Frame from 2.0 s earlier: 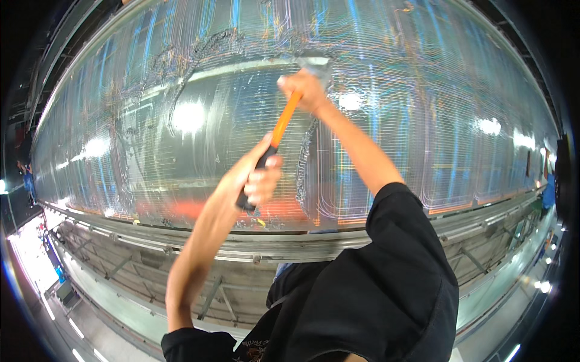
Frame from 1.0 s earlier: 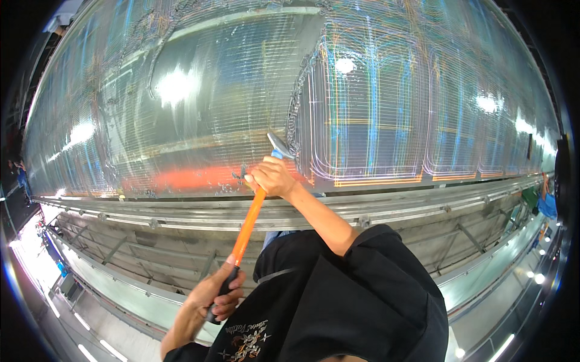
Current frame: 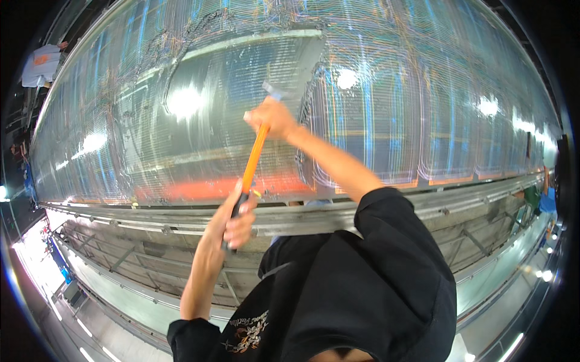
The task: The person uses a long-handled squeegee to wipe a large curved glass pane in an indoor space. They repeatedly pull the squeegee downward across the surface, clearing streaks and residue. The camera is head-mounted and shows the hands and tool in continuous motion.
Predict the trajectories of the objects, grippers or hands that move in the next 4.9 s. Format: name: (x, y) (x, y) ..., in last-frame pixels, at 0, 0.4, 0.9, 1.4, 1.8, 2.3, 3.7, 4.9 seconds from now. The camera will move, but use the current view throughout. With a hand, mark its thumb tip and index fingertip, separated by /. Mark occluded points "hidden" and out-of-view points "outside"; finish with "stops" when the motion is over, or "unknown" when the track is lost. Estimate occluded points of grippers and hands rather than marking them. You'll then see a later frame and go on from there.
long orange-handled scraper: (253, 163) (281, 264) (254, 220) (289, 64) (263, 144) (285, 266) (272, 179) (322, 101)
left hand: (238, 183)/(242, 211) (267, 283)/(266, 303) (238, 239)/(235, 272) (275, 61)/(268, 86) (249, 161)/(256, 191) (273, 285)/(275, 306) (255, 203)/(256, 232) (316, 121)/(313, 148)
right hand: (250, 122)/(265, 127) (280, 223)/(290, 228) (257, 171)/(267, 177) (294, 31)/(305, 42) (254, 106)/(266, 109) (280, 224)/(291, 228) (274, 156)/(285, 142) (321, 71)/(324, 52)

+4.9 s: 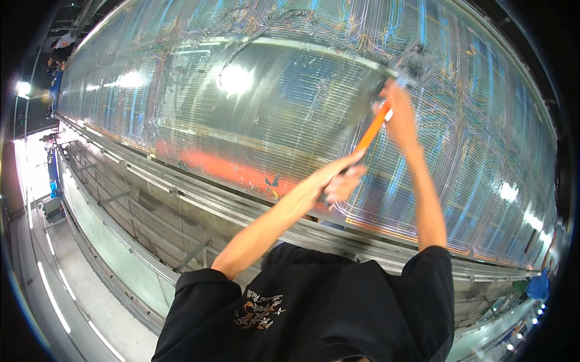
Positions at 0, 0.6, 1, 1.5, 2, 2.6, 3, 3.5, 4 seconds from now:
long orange-handled scraper: (370, 136) (252, 271) (263, 251) (309, 92) (230, 268) (272, 132) (263, 155) (215, 245) (234, 162)
left hand: (358, 152)/(348, 175) (243, 289)/(239, 302) (249, 267)/(243, 286) (291, 99)/(289, 123) (212, 289)/(212, 305) (255, 147)/(250, 170) (240, 167)/(245, 192) (195, 260)/(202, 273) (206, 183)/(206, 200)
right hand: (377, 106)/(386, 91) (254, 244)/(264, 243) (265, 220)/(275, 223) (303, 64)/(313, 71) (236, 243)/(238, 244) (275, 98)/(284, 102) (264, 121)/(277, 126) (222, 217)/(230, 223) (245, 125)/(258, 136)

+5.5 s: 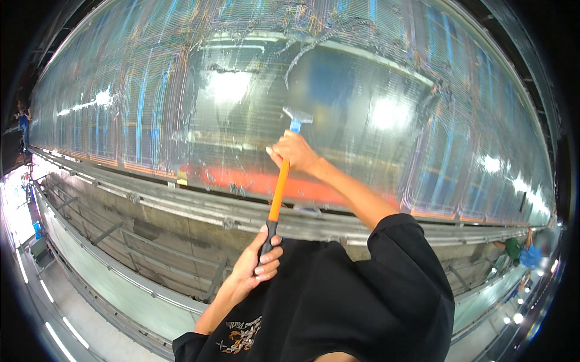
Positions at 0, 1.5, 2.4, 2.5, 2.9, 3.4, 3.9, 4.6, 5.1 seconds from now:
long orange-handled scraper: (279, 193) (212, 247) (189, 195) (178, 230) (175, 159) (210, 75) (134, 154) (251, 233) (348, 295)
left hand: (262, 225)/(272, 244) (196, 272)/(201, 285) (167, 222)/(174, 237) (156, 258)/(165, 272) (152, 192)/(158, 203) (191, 113)/(205, 129) (154, 173)/(155, 184) (228, 264)/(217, 260) (310, 306)/(299, 304)
right hand: (268, 151)/(285, 158) (213, 216)/(223, 221) (196, 166)/(203, 169) (181, 210)/(185, 209) (183, 128)/(186, 129) (245, 65)/(256, 45) (278, 249)/(287, 246) (281, 276)/(282, 277) (273, 288)/(270, 288)

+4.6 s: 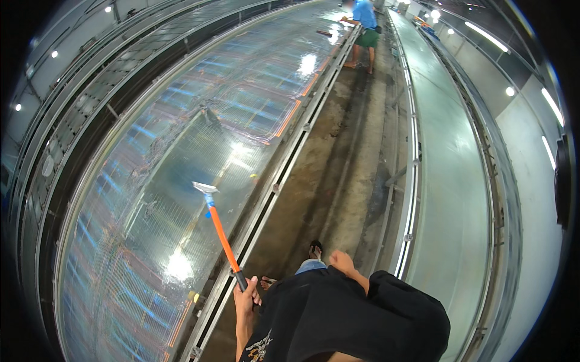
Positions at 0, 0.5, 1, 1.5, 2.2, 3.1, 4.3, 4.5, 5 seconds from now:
long orange-handled scraper: (224, 241) (308, 178) (336, 156) (310, 103) (299, 122) (306, 174) (207, 120) (205, 124) (289, 172)
left hand: (254, 277)/(250, 287) (322, 215)/(317, 226) (351, 183)/(349, 192) (331, 125)/(327, 132) (321, 124)/(326, 133) (324, 175)/(337, 179) (199, 116)/(207, 110) (199, 123)/(206, 116) (294, 181)/(311, 175)
right hand: (330, 258)/(333, 257) (366, 276)/(366, 280) (364, 204)/(365, 208) (368, 198)/(371, 201) (302, 108)/(296, 103) (289, 174)/(288, 170) (198, 125)/(205, 124) (196, 127)/(201, 124) (271, 174)/(278, 170)

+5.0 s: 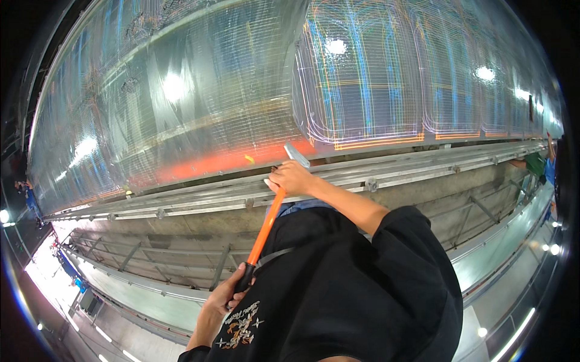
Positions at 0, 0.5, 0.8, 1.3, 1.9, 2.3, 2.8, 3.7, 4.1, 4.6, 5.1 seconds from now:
long orange-handled scraper: (266, 228) (255, 182) (243, 78) (242, 98) (276, 214) (247, 97) (261, 23) (270, 196) (264, 45) (257, 75) (288, 228)
left hand: (240, 264)/(251, 285) (223, 220)/(227, 260) (193, 94)/(183, 129) (204, 131)/(218, 151) (254, 249)/(260, 276) (203, 115)/(199, 157) (227, 30)/(228, 43) (246, 231)/(249, 268) (226, 52)/(227, 78) (229, 98)/(236, 120) (268, 263)/(274, 286)
right hand: (268, 183)/(281, 183) (255, 136)/(269, 139) (253, 51)/(269, 60) (248, 62)/(263, 66) (274, 165)/(286, 166) (257, 67)/(274, 74) outside/(279, 5) (271, 148)/(285, 152) (267, 23)/(281, 30) (261, 45)/(273, 47) (287, 178)/(298, 182)

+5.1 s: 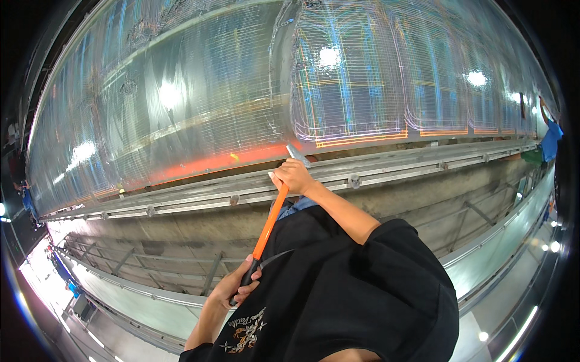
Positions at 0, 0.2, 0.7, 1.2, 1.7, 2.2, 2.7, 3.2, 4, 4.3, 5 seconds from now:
long orange-handled scraper: (270, 223) (269, 210) (246, 86) (283, 10) (257, 213) (280, 202) (280, 22) (264, 101) (260, 143) (252, 52) (240, 154)
left hand: (249, 256)/(254, 280) (248, 242)/(252, 271) (213, 91)/(206, 117) (258, 13)/(262, 21) (240, 249)/(249, 271) (260, 238)/(262, 270) (262, 22)/(265, 35) (241, 127)/(249, 150) (231, 171)/(230, 209) (215, 53)/(208, 66) (215, 187)/(226, 211)
right hand: (271, 175)/(282, 180) (271, 162)/(283, 167) (252, 65)/(265, 72) outside (251, 171)/(264, 170) (276, 158)/(289, 162) (278, 1)/(286, 9) (261, 68)/(275, 71) (262, 106)/(275, 112) (260, 38)/(272, 47) (238, 115)/(252, 117)

